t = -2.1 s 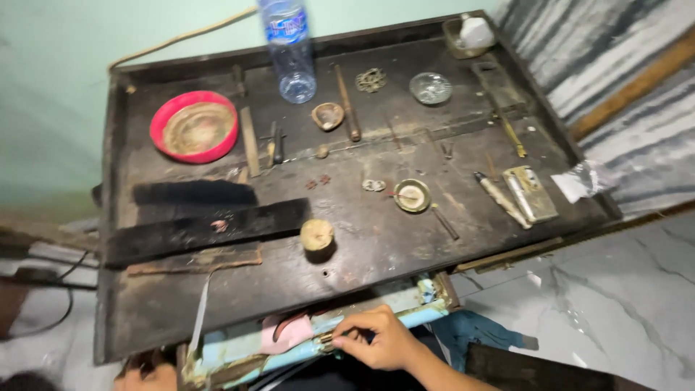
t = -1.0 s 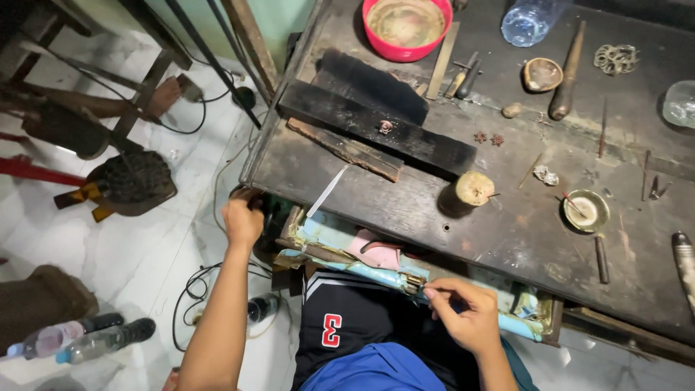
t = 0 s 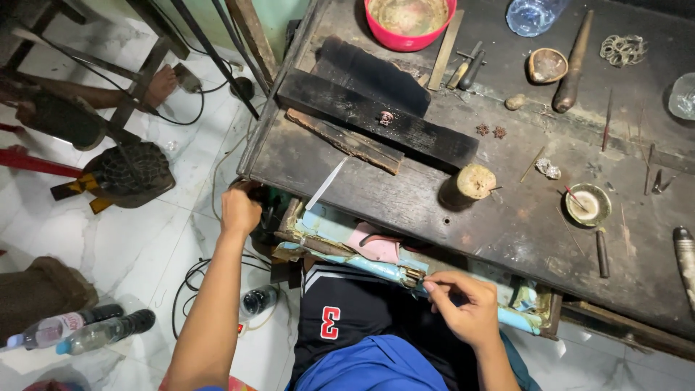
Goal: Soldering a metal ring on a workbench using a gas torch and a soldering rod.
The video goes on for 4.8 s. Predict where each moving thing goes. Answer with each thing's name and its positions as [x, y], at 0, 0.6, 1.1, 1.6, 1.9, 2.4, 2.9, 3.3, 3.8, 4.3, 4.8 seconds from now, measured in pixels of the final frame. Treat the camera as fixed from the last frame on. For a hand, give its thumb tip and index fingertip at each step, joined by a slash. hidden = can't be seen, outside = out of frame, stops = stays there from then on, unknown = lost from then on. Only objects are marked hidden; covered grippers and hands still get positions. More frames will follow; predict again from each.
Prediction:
left hand: [247, 203]/[254, 203] [253, 198]/[258, 187] [258, 184]/[256, 183] [251, 197]/[254, 194] [258, 184]/[257, 186] [260, 186]/[261, 187] [254, 188]/[248, 191] [251, 196]/[253, 188] [248, 202]/[256, 193] [252, 203]/[242, 193] [253, 190]/[241, 195]

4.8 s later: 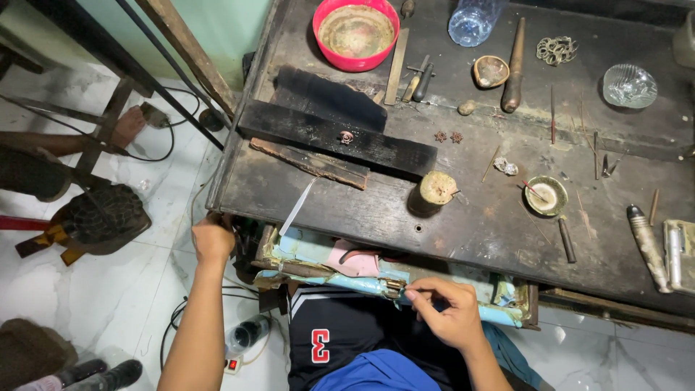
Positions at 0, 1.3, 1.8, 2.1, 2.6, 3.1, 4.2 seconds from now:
left hand: [228, 222]/[217, 228] [233, 227]/[237, 209] [225, 238]/[223, 245] [233, 225]/[232, 214] [243, 226]/[228, 211] [233, 234]/[245, 219] [64, 130]/[78, 134]
right hand: [409, 291]/[410, 294] [408, 293]/[408, 292] [409, 292]/[408, 292] [408, 292]/[408, 293] [408, 293]/[408, 292] [409, 292]/[408, 294] [381, 298]/[378, 293]

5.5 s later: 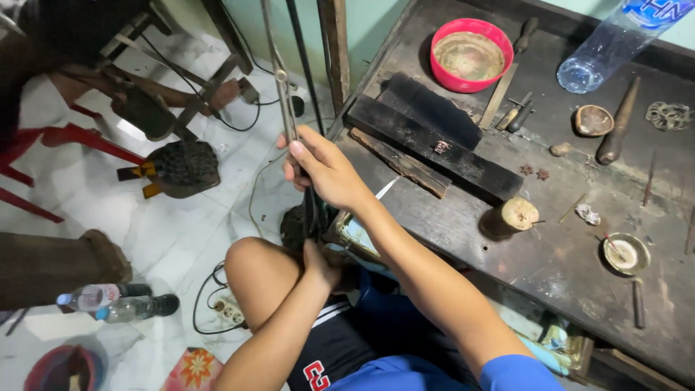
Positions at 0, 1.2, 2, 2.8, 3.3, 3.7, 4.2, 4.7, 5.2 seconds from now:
metal gas torch: [285, 98] [415, 175] [488, 201] [486, 201] [490, 204] [487, 204] stops
black rubber gas hose: [309, 212] [333, 244] [403, 255] [405, 253] [408, 257] [404, 258] [405, 256] [405, 256] [399, 259]
left hand: [317, 231]/[326, 236] [325, 246]/[328, 239] [400, 255]/[411, 248] [413, 261]/[411, 251] [409, 264]/[407, 252] [405, 266]/[403, 252] [404, 261]/[404, 251] [407, 262]/[404, 251] [411, 272]/[406, 257]
right hand: [295, 142]/[279, 146] [359, 222]/[347, 216] [425, 239]/[413, 236] [426, 239]/[417, 238] [428, 244]/[417, 244] [423, 245]/[412, 245] [426, 238]/[417, 235] [417, 245]/[408, 242] [425, 241]/[414, 242]

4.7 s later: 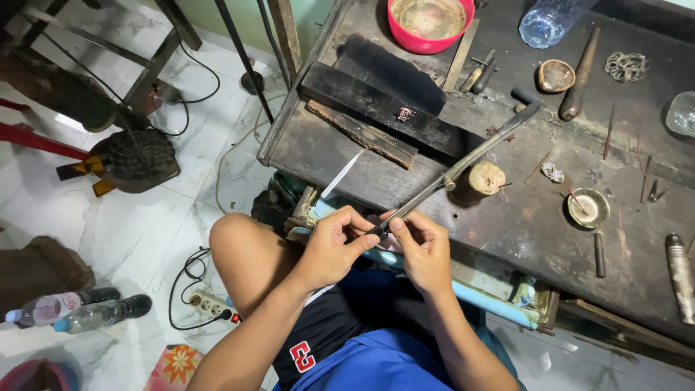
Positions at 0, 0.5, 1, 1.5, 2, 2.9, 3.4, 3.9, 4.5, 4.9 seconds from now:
metal gas torch: [454, 172] [451, 170] [471, 154] [443, 159] [437, 159] [439, 158] [423, 161] [286, 136] [313, 155] [365, 163]
black rubber gas hose: [376, 231] [369, 236] [322, 289] [319, 301] [321, 301] [365, 232] [359, 229] [305, 255] [341, 257] [356, 261]
left hand: [378, 238]/[374, 227] [382, 247]/[377, 233] [357, 223]/[361, 218] [373, 226]/[378, 228] [376, 231]/[379, 229] [370, 236]/[384, 206] [366, 231]/[367, 209] [296, 200]/[304, 185] [330, 221]/[333, 207] [363, 239]/[369, 225]
right hand: [386, 219]/[377, 217] [395, 214]/[384, 216] [410, 203]/[398, 204] [389, 210]/[378, 212] [383, 214]/[375, 215] [379, 212]/[369, 213] [370, 215]/[364, 212] [329, 307]/[317, 299] [343, 263]/[341, 249] [356, 260]/[357, 247]

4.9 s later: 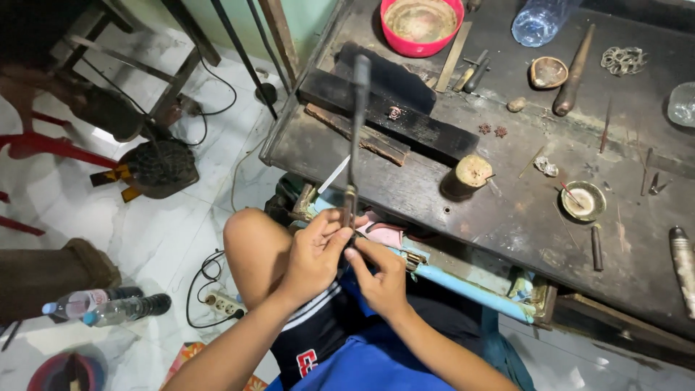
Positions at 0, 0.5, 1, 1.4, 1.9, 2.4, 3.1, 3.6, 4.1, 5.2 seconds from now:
metal gas torch: [354, 157] [420, 185] [433, 179] [417, 189] [411, 208] [406, 208] [407, 201] [351, 179] [334, 155] [344, 154]
black rubber gas hose: [349, 252] [378, 289] [367, 285] [358, 282] [348, 279] [342, 281] [339, 277] hidden hidden hidden
green lighter: hidden hidden [364, 212] [353, 186] [398, 166] [391, 182] [369, 204] [353, 222] stops
left hand: [351, 228]/[357, 215] [371, 213]/[358, 222] [362, 221]/[353, 218] [359, 187]/[367, 188] [404, 145]/[406, 152] [385, 167]/[401, 183] [380, 191]/[369, 216] [333, 216]/[335, 192] [315, 204]/[316, 178] [325, 208]/[331, 178]
right hand: [349, 251]/[350, 239] [398, 246]/[385, 230] [407, 229]/[390, 212] [387, 255]/[420, 222] [383, 273]/[415, 237] [374, 270]/[410, 233] [372, 265]/[409, 228] [333, 265]/[364, 207] [469, 254]/[473, 234] [478, 247]/[474, 241]

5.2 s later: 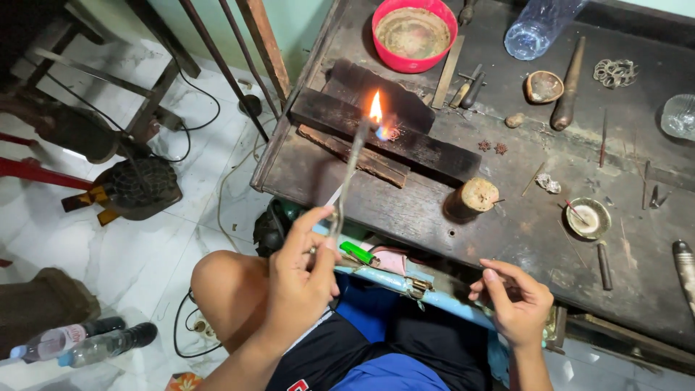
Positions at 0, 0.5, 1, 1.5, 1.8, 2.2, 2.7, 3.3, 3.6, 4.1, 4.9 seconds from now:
metal gas torch: [346, 185] [357, 186] [352, 178] [341, 177] [346, 178] [343, 175] [333, 173] [326, 169] stops
left hand: [328, 244]/[333, 210] [337, 246]/[340, 216] [332, 239]/[333, 209] [323, 235]/[323, 203] [326, 237]/[327, 204] [324, 235]/[324, 204] [313, 227]/[313, 196] [305, 218]/[306, 186] stops

